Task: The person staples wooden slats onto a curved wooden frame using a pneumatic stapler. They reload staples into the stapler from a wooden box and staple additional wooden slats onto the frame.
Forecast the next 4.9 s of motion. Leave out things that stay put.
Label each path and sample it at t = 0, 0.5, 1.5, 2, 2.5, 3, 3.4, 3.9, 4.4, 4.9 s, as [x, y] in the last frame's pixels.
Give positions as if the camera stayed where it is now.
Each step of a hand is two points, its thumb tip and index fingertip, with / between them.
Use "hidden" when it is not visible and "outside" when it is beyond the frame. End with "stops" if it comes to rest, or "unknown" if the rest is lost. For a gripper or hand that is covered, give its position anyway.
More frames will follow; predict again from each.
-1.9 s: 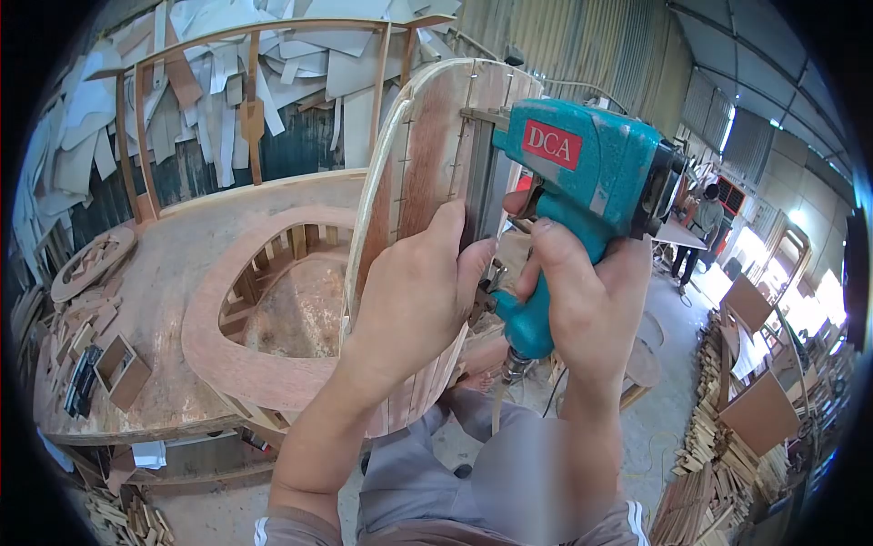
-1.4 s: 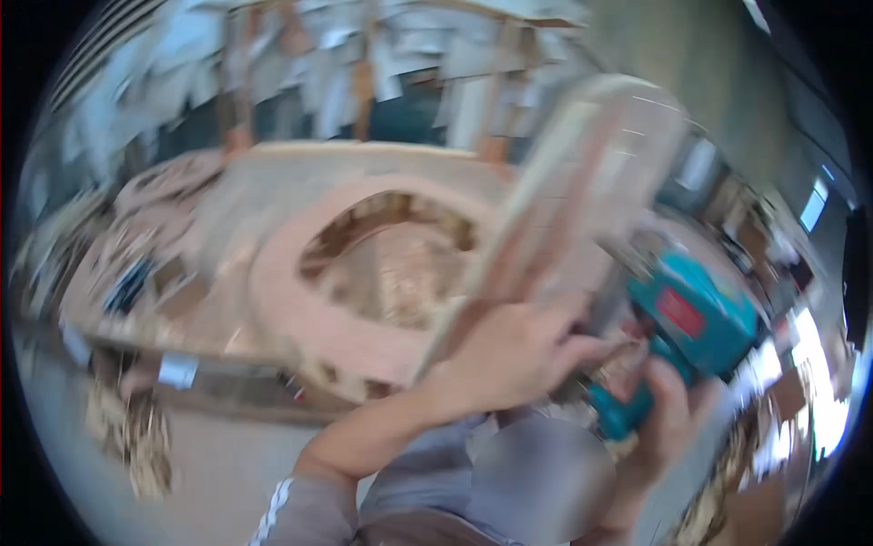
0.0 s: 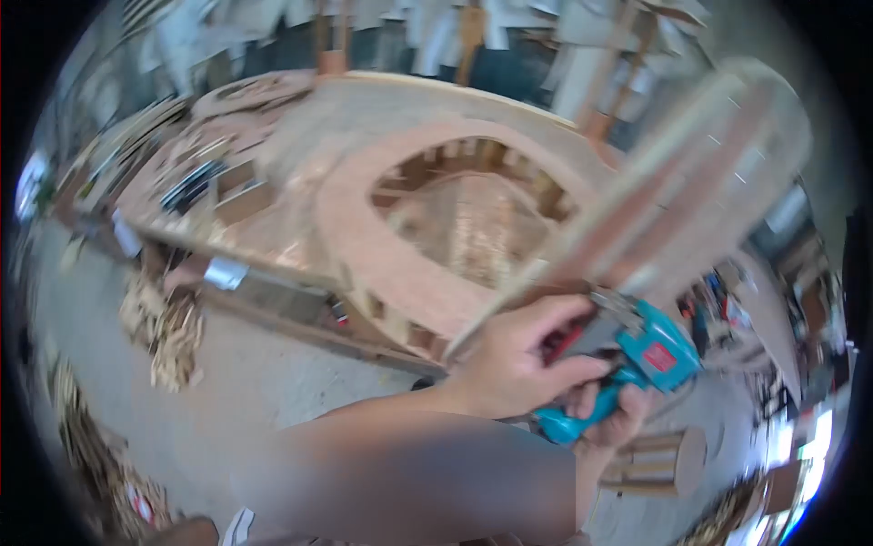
teal pneumatic stapler: [630, 362] [619, 374] [844, 295] [836, 274] [830, 266] [759, 369] [678, 424] [636, 406] [611, 386] [565, 424]
curved slatted wooden chair frame: [628, 232] [628, 232] [628, 232] [628, 232] [628, 232] [621, 231] [574, 235] [507, 179] stops
left hand: [592, 370]/[586, 304] [570, 373]/[567, 282] [746, 305]/[755, 252] [735, 280]/[749, 230] [731, 277]/[741, 231] [618, 263]/[594, 189] [566, 240]/[535, 200] [593, 418]/[607, 366] [400, 358]/[394, 336] [271, 196]/[262, 187]
right hand: [630, 389]/[614, 346] [630, 384]/[608, 349] [840, 328]/[848, 279] [835, 298]/[832, 250] [822, 296]/[821, 257] [743, 392]/[751, 361] [676, 431]/[678, 405] [631, 416]/[638, 388] [624, 390]/[607, 375] [565, 406]/[560, 406]

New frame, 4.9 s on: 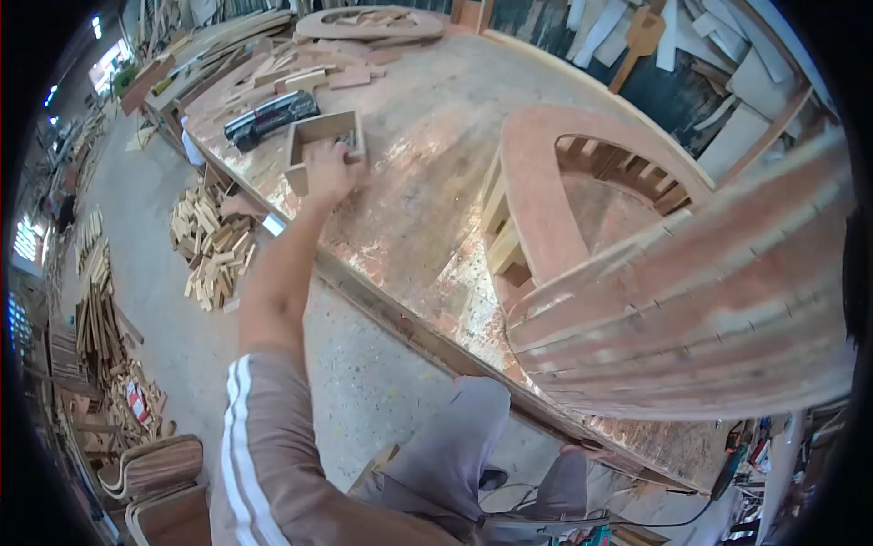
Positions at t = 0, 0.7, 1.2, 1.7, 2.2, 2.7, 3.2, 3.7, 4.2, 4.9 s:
teal pneumatic stapler: [580, 535] [563, 526] [563, 531] [591, 527] [608, 528] [594, 534] outside hidden hidden [522, 505]
curved slatted wooden chair frame: [689, 300] [689, 300] [689, 300] [689, 300] [689, 300] [689, 300] [689, 300] [737, 302] [591, 402] [591, 402]
small open wooden box: [326, 150] [387, 223] [385, 246] stops
strip of metal staples: hidden hidden [412, 217] [455, 309] [609, 524] hidden hidden hidden hidden hidden
left hand: [360, 171]/[351, 154] [394, 236]/[400, 232] [397, 233]/[401, 222] [448, 327]/[456, 301] [594, 525]/[607, 520] [514, 544]/[527, 538] [656, 466]/[677, 416] [653, 378]/[644, 371] [579, 515]/[580, 503] [520, 483]/[533, 478]
right hand: [590, 522]/[585, 514] [592, 519]/[586, 508] [594, 529]/[588, 514] [615, 529]/[607, 515] [622, 541]/[619, 513] [617, 541]/[622, 519] outside unknown

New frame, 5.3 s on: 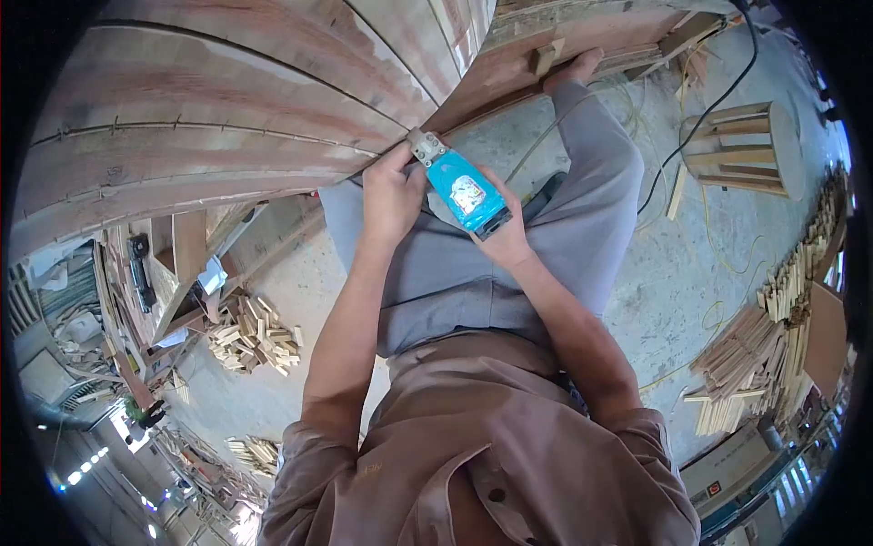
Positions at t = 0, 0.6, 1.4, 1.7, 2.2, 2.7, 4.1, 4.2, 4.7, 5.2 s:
teal pneumatic stapler: [461, 188] [458, 189] [455, 188] [457, 190] [447, 186] [446, 190] [428, 242] [442, 239] [402, 172] [387, 149]
left hand: [420, 165]/[422, 147] [417, 164]/[413, 154] [406, 160]/[397, 153] [402, 161]/[397, 146] [392, 156]/[386, 134] [380, 152]/[373, 130] [329, 166]/[319, 123] [323, 167]/[312, 123] [301, 122]/[289, 94] [259, 112]/[248, 68]
right hand: [454, 206]/[462, 166] [449, 208]/[455, 162] [445, 212]/[451, 157] [444, 209]/[453, 155] [426, 216]/[435, 157] [416, 220]/[428, 150] [421, 262]/[435, 170] [419, 244]/[427, 165] [348, 251]/[388, 104] [337, 252]/[364, 95]

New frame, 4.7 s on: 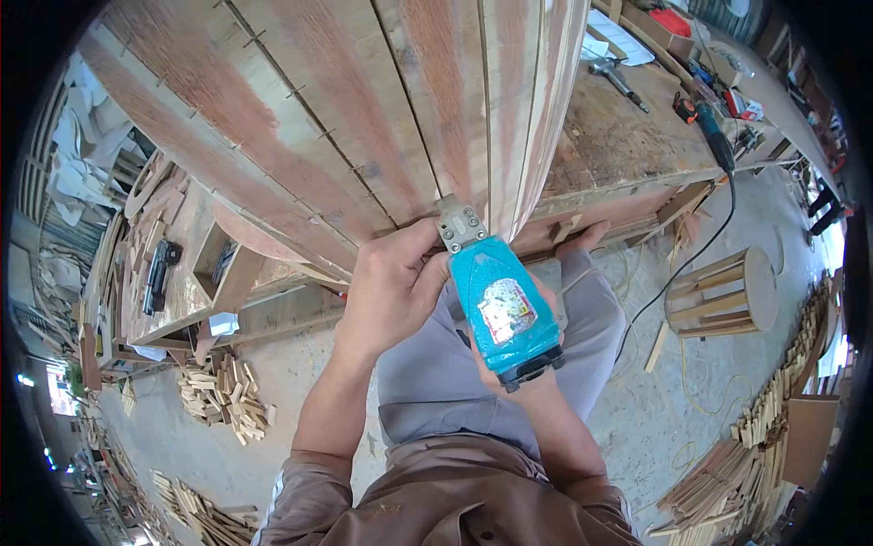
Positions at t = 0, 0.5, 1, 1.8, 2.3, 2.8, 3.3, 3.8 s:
teal pneumatic stapler: [499, 300] [508, 288] [521, 280] [538, 226] [543, 200] [553, 173] [592, 40] outside
left hand: [451, 255]/[451, 237] [451, 245]/[451, 218] [452, 228]/[447, 208] [427, 163]/[399, 170] [405, 131]/[370, 143] [395, 97]/[360, 113] outside/[322, 28] outside
right hand: [451, 335]/[507, 267] [453, 331]/[509, 264] [448, 319]/[504, 250] [441, 314]/[526, 204] [432, 299]/[536, 166] [440, 304]/[517, 169] [408, 244]/[446, 137] [404, 142]/[448, 54]

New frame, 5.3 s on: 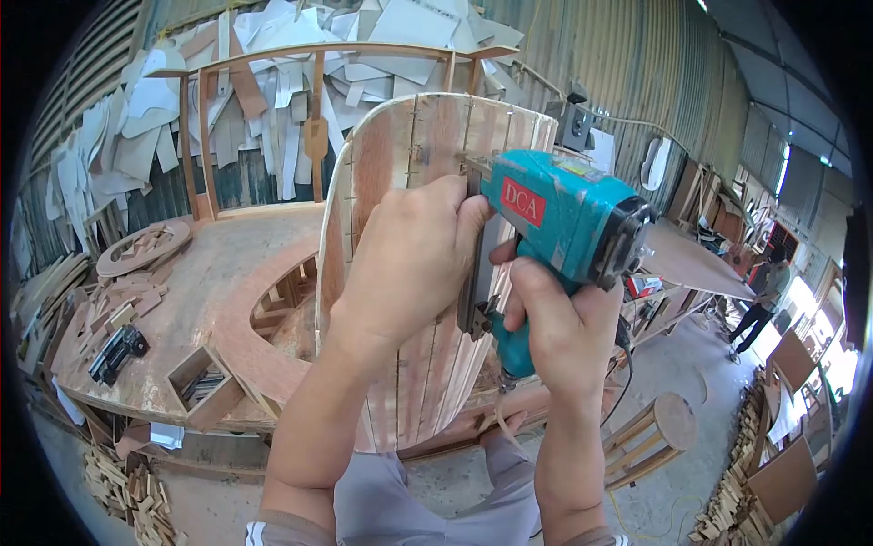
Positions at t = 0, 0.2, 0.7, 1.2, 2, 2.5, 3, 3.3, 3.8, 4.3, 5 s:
teal pneumatic stapler: [539, 232] [540, 221] [547, 195] [502, 272] [432, 316] [466, 454] [525, 437] [500, 443] [415, 464] [434, 464] [470, 474]
curved slatted wooden chair frame: [430, 266] [430, 266] [430, 266] [430, 266] [430, 266] [406, 326] [366, 352] [343, 334] [420, 286] [417, 303] [410, 313]
left hand: [478, 196]/[457, 218] [481, 186]/[460, 210] [479, 161]/[460, 177] [427, 324]/[397, 312] [283, 382]/[285, 367] [357, 303]/[339, 285] [269, 314]/[224, 295] [236, 268]/[222, 257] [519, 135]/[505, 106] [551, 139]/[524, 113] [465, 104]/[410, 108]
right hand: [522, 257]/[515, 236] [530, 252]/[515, 216] [534, 219]/[518, 189] [543, 224]/[522, 230] [421, 297]/[439, 291] [468, 462]/[476, 442] [495, 457]/[498, 445] [479, 459]/[485, 441] [412, 479]/[422, 456] [435, 483]/[434, 454] [461, 485]/[471, 469]

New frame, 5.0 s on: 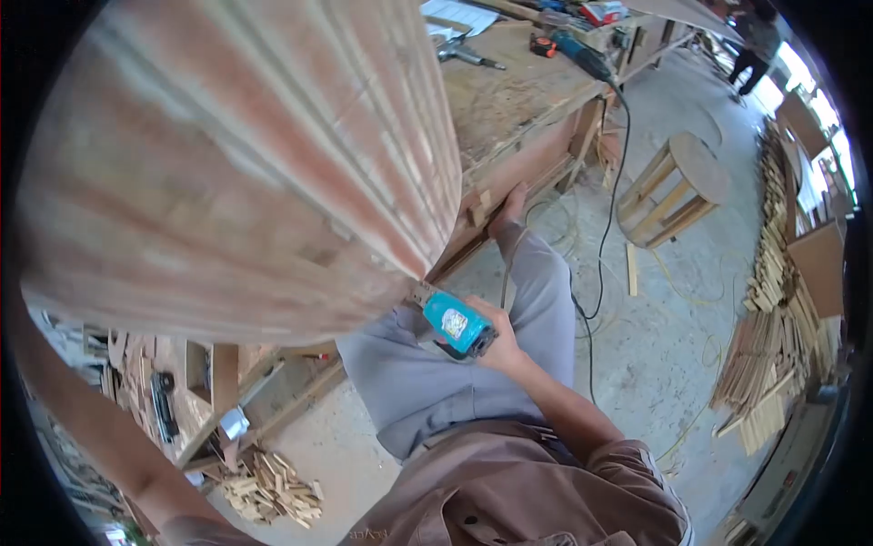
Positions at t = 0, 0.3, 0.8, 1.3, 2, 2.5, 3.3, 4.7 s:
teal pneumatic stapler: [450, 321] [451, 348] [482, 292] [452, 276] [451, 271] [452, 268] [446, 257] [436, 223]
curved slatted wooden chair frame: [252, 177] [217, 218] [266, 252] stops
right hand: [444, 339]/[449, 312] [458, 363]/[452, 336] [472, 315]/[475, 284] [448, 290]/[447, 256] [441, 289]/[444, 251] [440, 285]/[443, 250] [436, 278]/[436, 238] [417, 262]/[421, 206]

